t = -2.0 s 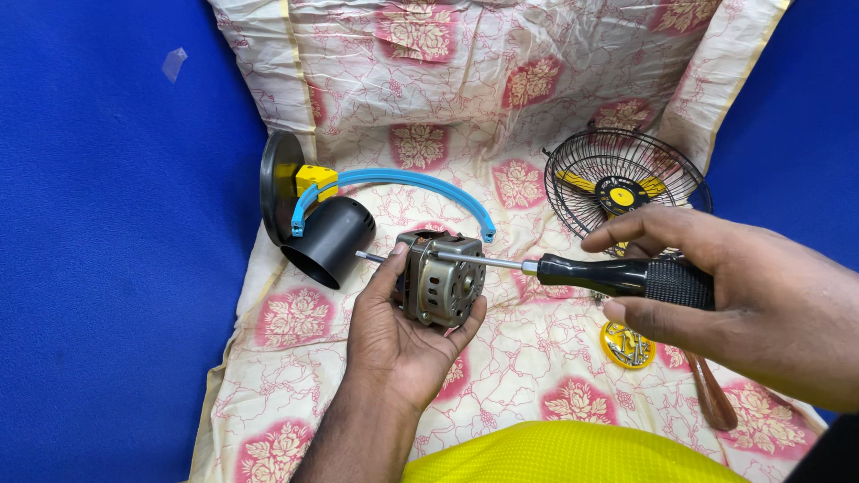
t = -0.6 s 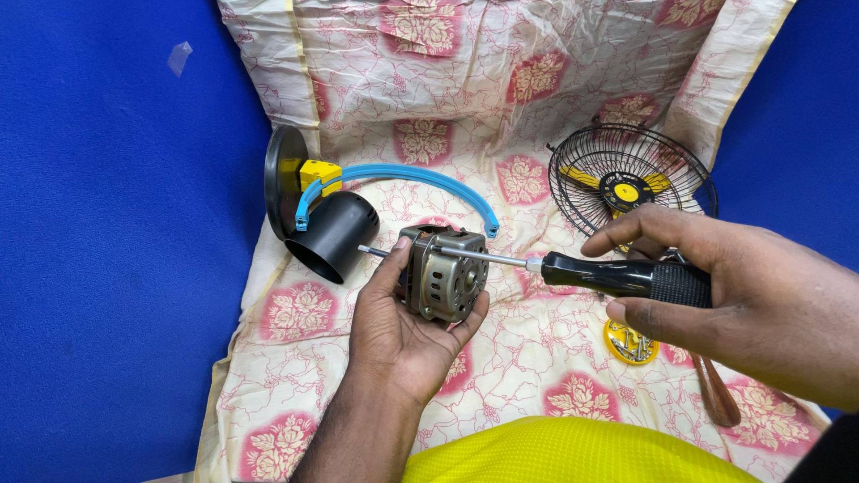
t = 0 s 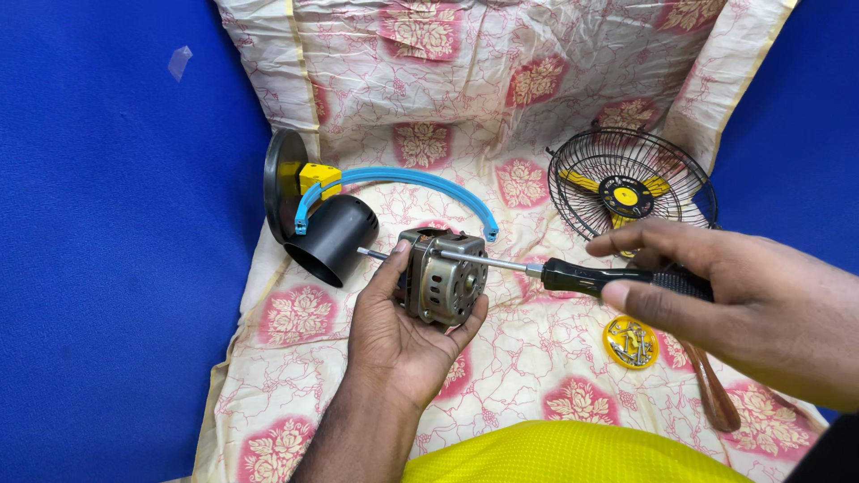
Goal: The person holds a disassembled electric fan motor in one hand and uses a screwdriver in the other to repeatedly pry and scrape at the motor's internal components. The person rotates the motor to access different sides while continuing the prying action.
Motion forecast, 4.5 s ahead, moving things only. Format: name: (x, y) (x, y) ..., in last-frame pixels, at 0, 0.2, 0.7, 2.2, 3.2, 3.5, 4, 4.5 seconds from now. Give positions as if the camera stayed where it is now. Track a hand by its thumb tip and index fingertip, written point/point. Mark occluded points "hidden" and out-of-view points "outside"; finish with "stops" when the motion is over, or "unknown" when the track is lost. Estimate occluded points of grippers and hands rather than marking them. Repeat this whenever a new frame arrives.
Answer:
right hand: (620, 297)/(606, 264) (618, 298)/(606, 274) (623, 307)/(615, 279) (615, 314)/(609, 276) (622, 301)/(611, 297) (618, 318)/(612, 270) (614, 317)/(606, 284) (614, 307)/(608, 299)

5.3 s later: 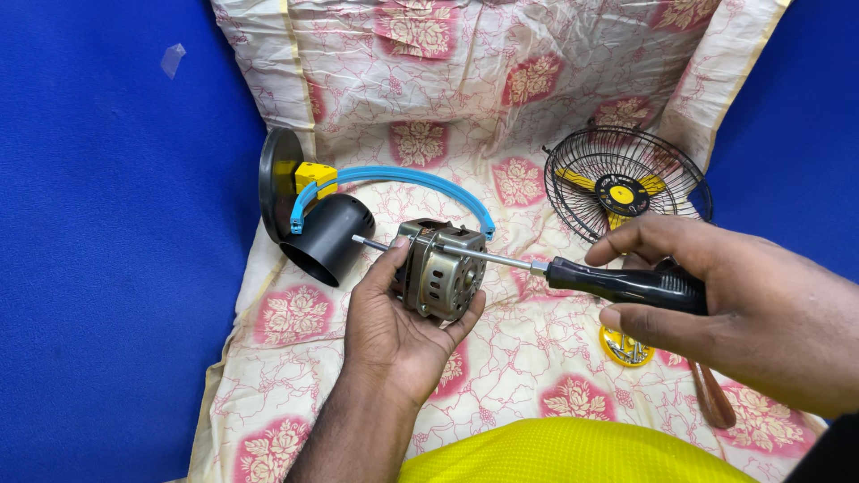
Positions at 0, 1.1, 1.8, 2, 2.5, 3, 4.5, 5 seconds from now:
right hand: (614, 318)/(610, 278) (608, 290)/(609, 299) (606, 324)/(615, 297) (590, 300)/(603, 309) (601, 309)/(611, 305) (613, 326)/(614, 293) (610, 336)/(620, 309) (608, 331)/(609, 303)

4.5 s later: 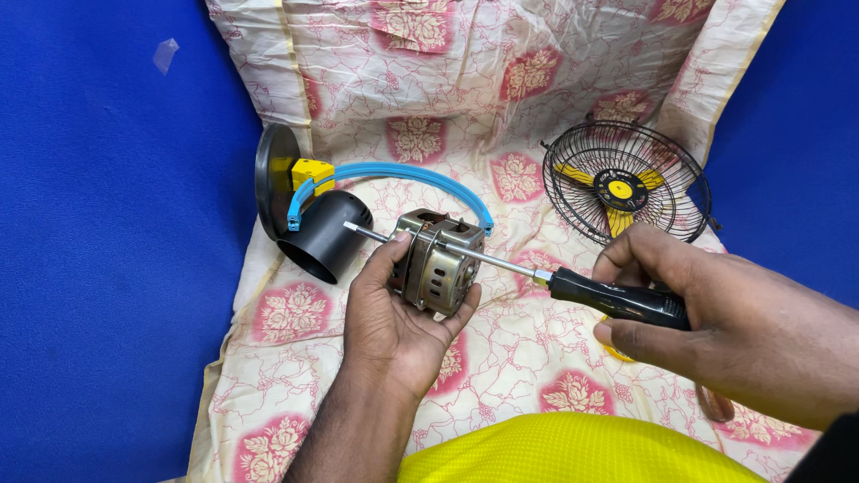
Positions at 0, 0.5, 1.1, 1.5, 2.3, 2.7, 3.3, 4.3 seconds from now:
right hand: (609, 333)/(618, 306) (606, 328)/(607, 299) (606, 311)/(605, 296) (596, 309)/(598, 303) (608, 338)/(620, 303) (608, 334)/(620, 310) (605, 331)/(613, 308) (604, 314)/(606, 299)

